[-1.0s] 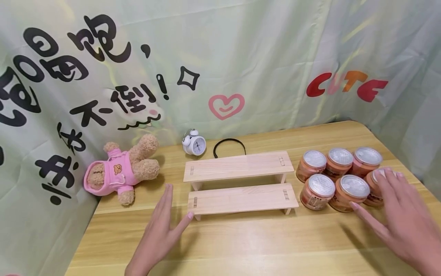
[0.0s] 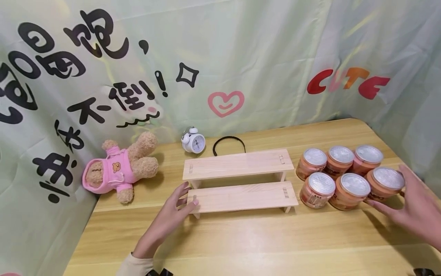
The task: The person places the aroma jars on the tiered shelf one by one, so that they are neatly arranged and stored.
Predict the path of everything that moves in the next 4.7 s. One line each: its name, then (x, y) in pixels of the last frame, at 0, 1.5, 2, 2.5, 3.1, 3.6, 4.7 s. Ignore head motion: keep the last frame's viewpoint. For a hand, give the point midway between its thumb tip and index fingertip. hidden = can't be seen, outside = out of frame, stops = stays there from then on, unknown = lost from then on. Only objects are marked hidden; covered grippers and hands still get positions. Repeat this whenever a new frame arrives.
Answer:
orange aroma jar with silver lid: (384, 185) (388, 153) (303, 139) (234, 150) (200, 155) stops
right hand: (385, 188) (387, 149) (305, 139) (233, 149) (199, 154) (204, 154) (301, 165)

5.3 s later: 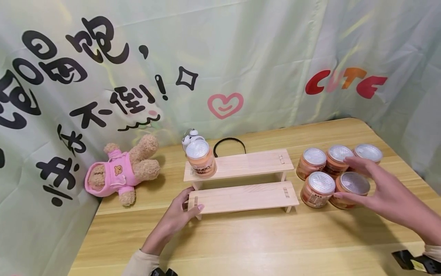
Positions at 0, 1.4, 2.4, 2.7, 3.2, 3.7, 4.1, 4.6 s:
orange aroma jar with silver lid: (350, 190) (354, 186) (316, 158) (284, 154) (247, 154) (229, 153) stops
right hand: (346, 179) (361, 185) (322, 157) (285, 155) (248, 154) (232, 153) (231, 150) (249, 150)

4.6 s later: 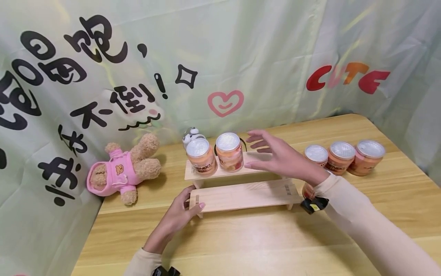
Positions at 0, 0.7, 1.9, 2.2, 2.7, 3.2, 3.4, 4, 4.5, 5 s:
orange aroma jar with silver lid: (309, 192) (309, 192) (320, 187) (321, 187) (325, 183) (325, 165) (315, 159) (293, 148) (267, 147) (262, 147)
right hand: (250, 148) (303, 161) (324, 188) (325, 187) (330, 182) (328, 170) (319, 162) (296, 151) (270, 147) (265, 147)

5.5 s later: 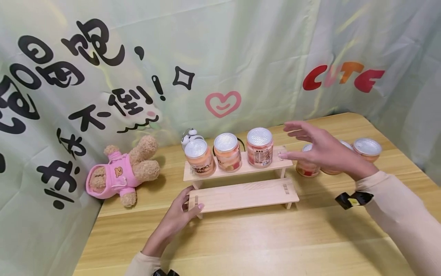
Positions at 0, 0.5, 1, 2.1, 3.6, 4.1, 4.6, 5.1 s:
orange aroma jar with silver lid: (365, 151) (365, 151) (365, 151) (363, 166) (293, 186) (252, 190) (226, 193) (212, 192)
right hand: (288, 141) (338, 135) (365, 140) (371, 164) (295, 189) (254, 192) (226, 195) (213, 194)

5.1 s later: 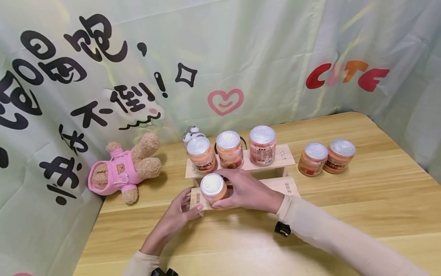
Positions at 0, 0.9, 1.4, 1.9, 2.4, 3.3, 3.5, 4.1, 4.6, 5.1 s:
orange aroma jar with silver lid: (339, 156) (339, 156) (339, 156) (339, 156) (339, 156) (340, 157) (341, 160) (343, 175) (338, 176) (316, 180)
right hand: (215, 192) (236, 191) (283, 189) (331, 171) (353, 155) (344, 156) (346, 159) (350, 175) (346, 177) (323, 181)

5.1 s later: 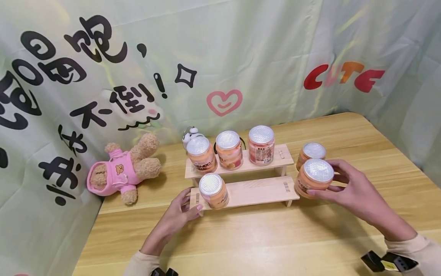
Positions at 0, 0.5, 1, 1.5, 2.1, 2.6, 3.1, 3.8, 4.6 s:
orange aroma jar with silver lid: (314, 179) (286, 184) (259, 186) (242, 188) stops
orange aroma jar with silver lid: (311, 153) (311, 153) (311, 153) (311, 153) (311, 153) (311, 153) (311, 153) (311, 158) (316, 166)
right hand: (321, 179) (290, 185) (263, 188) (248, 190) (257, 193) (301, 184) (327, 169) (317, 158) (322, 167)

